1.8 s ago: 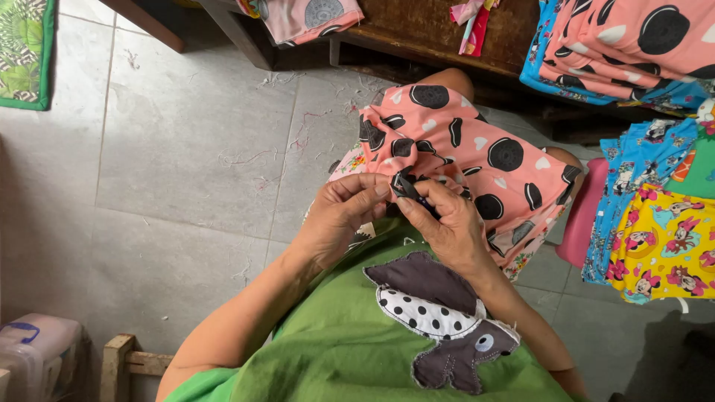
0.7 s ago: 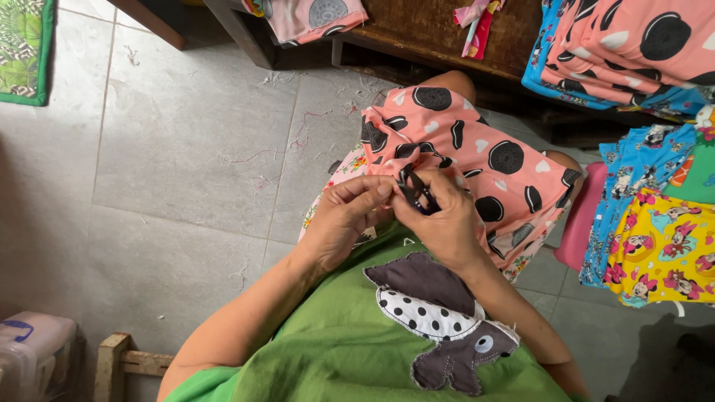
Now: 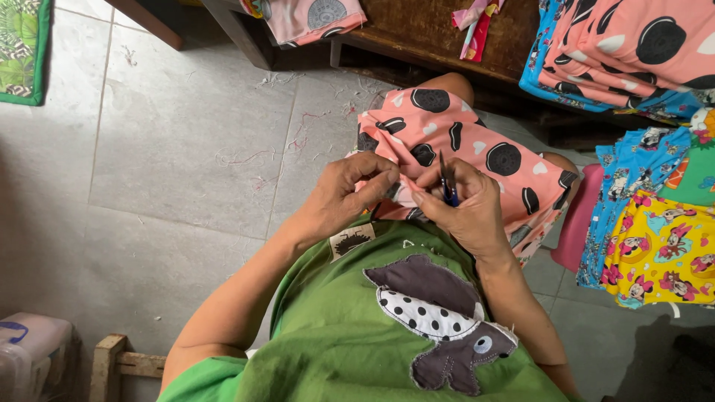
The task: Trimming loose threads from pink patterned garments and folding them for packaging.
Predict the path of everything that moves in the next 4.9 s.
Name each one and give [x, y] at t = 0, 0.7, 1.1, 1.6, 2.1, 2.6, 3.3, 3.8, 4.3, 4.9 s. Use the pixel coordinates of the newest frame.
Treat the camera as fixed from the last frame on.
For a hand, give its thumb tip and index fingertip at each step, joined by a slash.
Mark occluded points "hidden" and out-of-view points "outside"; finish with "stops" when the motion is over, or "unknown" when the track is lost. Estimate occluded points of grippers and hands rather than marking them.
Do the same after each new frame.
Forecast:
pink cookie-print garment: [461, 156] [464, 156] [467, 160] [472, 160] [472, 160] [473, 159] [476, 158] [468, 154] [434, 176] [440, 174]
black thread snips: [447, 182] [442, 181] [437, 204] [440, 205] [439, 204] [441, 205] [442, 206] [432, 178] [426, 109] [502, 141]
left hand: [393, 175]/[401, 174] [390, 175]/[396, 180] [397, 184]/[402, 190] [399, 184]/[405, 189] [402, 188]/[404, 193] [404, 191]/[407, 201] [407, 196]/[410, 201] [385, 181]/[392, 187] [303, 160]/[310, 189] [395, 77]/[390, 74]
right hand: [411, 191]/[420, 179] [437, 182]/[423, 177] [411, 204]/[417, 201] [417, 204]/[418, 203] [415, 205]/[419, 205] [414, 210]/[422, 211] [418, 206]/[426, 219] [387, 176]/[393, 168] [397, 113]/[423, 97] [476, 137]/[488, 132]

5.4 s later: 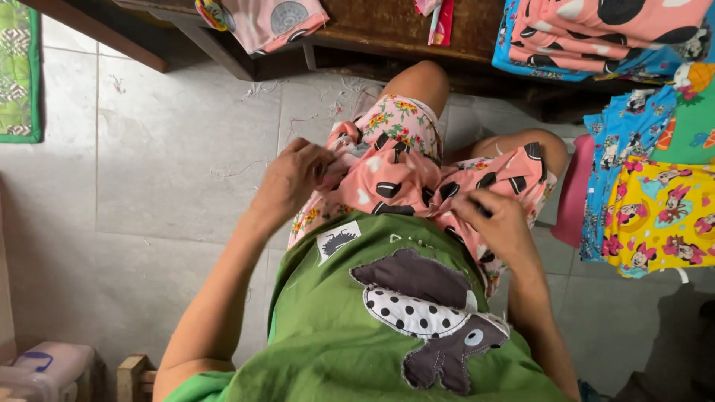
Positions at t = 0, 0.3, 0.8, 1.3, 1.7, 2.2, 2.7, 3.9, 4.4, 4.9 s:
pink cookie-print garment: [419, 188] [421, 184] [425, 175] [404, 175] [402, 174] [392, 157] [378, 162] [381, 162] [382, 162] [379, 155]
black thread snips: [478, 207] [434, 175] [466, 148] [437, 159] [450, 157] [425, 188] [411, 179] [409, 188] [410, 183] [394, 189]
left hand: [318, 165]/[331, 160] [412, 189]/[407, 150] [360, 156]/[382, 160] [394, 183]/[394, 197] [379, 173]/[378, 166] [377, 181]/[388, 167] [365, 171]/[371, 171] [373, 177]/[379, 177] [373, 180]/[379, 177] [371, 172]/[375, 166]
right hand: [451, 203]/[453, 200] [413, 178]/[414, 173] [447, 148]/[445, 151] [413, 165]/[410, 185] [426, 152]/[424, 162] [386, 187]/[405, 177] [399, 186]/[394, 167] [394, 195]/[401, 177] [402, 189]/[398, 183] [384, 198]/[393, 184]

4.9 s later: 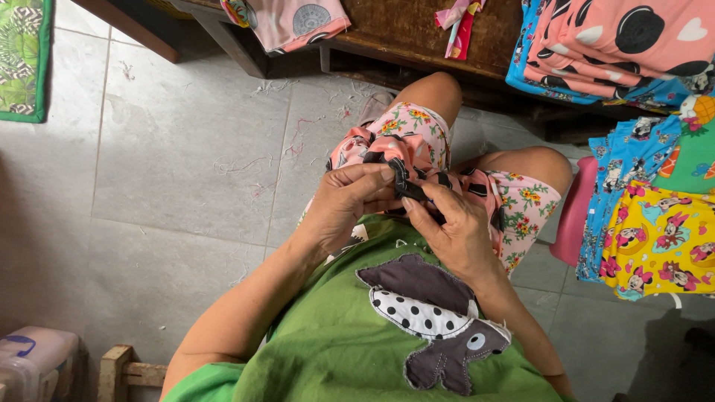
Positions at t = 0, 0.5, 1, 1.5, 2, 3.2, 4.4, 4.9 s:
pink cookie-print garment: [402, 159] [408, 153] [411, 153] [411, 152] [413, 152] [418, 153] [418, 159] [416, 160]
black thread snips: [414, 192] [423, 187] [424, 188] [424, 187] [425, 188] [427, 188] [426, 206] [430, 198]
left hand: [393, 175]/[397, 168] [403, 172]/[406, 164] [402, 172]/[405, 164] [402, 171]/[405, 165] [400, 172]/[404, 166] [407, 172]/[411, 165] [402, 172]/[402, 172] [407, 182]/[398, 173]
right hand: [404, 201]/[414, 187] [417, 198]/[420, 191] [419, 196]/[421, 194] [419, 200]/[423, 195] [422, 199]/[427, 192] [422, 194]/[421, 191] [408, 207]/[412, 200] [416, 204]/[417, 201]

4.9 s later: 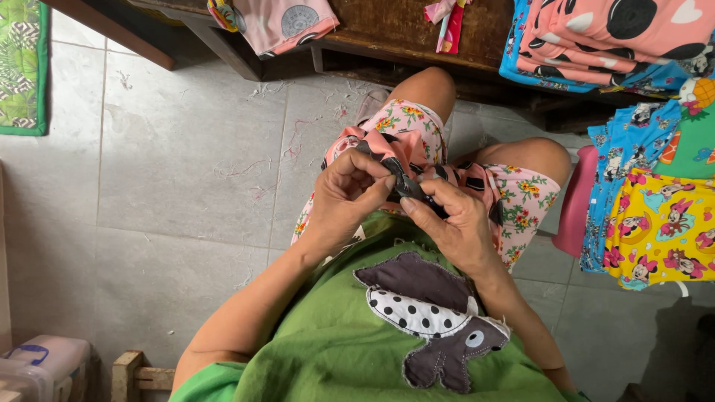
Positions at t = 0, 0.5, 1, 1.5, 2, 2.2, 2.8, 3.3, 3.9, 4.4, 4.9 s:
pink cookie-print garment: [402, 159] [403, 161] [401, 163] [401, 163] [400, 181] [404, 187] [403, 176] [403, 168] stops
black thread snips: [418, 195] [426, 201] [425, 203] [428, 200] [445, 197] [452, 187] [448, 188] [432, 194] [429, 191] [428, 195] [430, 199]
left hand: [394, 180]/[384, 172] [394, 188]/[386, 173] [397, 193]/[391, 176] [396, 191]/[393, 175] [398, 182]/[406, 139] [409, 195]/[422, 172] [390, 175]/[398, 180] [396, 182]/[403, 182] [390, 176]/[397, 181] [400, 181]/[404, 186] [394, 177]/[401, 180]
right hand: [403, 203]/[406, 199] [409, 210]/[407, 207] [411, 211]/[409, 210] [420, 206]/[418, 210] [409, 189]/[415, 185] [426, 203]/[425, 194] [443, 185]/[434, 171] [415, 201]/[426, 185] [418, 202]/[422, 177] [414, 203]/[420, 193] [417, 201]/[414, 200]

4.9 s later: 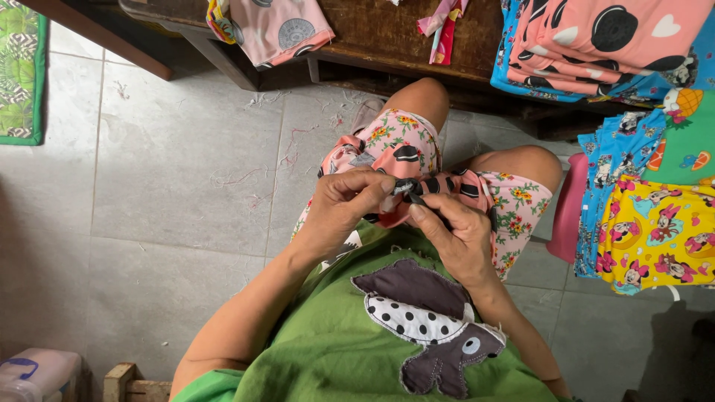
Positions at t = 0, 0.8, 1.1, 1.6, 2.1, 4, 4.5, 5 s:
pink cookie-print garment: [400, 175] [401, 173] [401, 173] [403, 185] [426, 188] [268, 108] [443, 112] [507, 113]
black thread snips: [425, 205] [423, 203] [424, 221] [521, 182] [544, 217] outside outside outside
left hand: [390, 184]/[396, 187] [396, 191]/[404, 189] [395, 190]/[402, 190] [285, 119]/[292, 88] [357, 145]/[352, 139] outside unknown
right hand: [412, 208]/[409, 207] [408, 207]/[418, 198] [405, 222]/[406, 216] [495, 180]/[514, 186] [517, 210]/[519, 220] [666, 39]/outside unknown

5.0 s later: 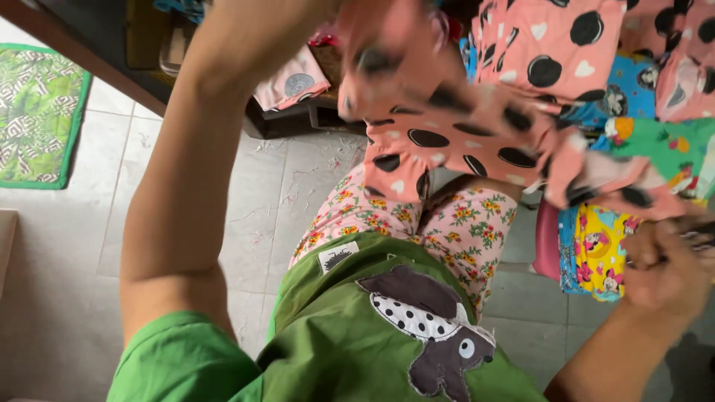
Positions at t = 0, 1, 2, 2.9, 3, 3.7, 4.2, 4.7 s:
pink cookie-print garment: [469, 128] [431, 205] [476, 174] [438, 209] [438, 209] [523, 140] [546, 78] [527, 100]
black thread snips: [698, 237] [600, 287] [653, 226] [639, 231] stops
right hand: [661, 225]/[680, 217] [564, 273]/[570, 277] [636, 200]/[639, 216] [613, 217]/[613, 221] [551, 222]/[553, 231] outside outside outside

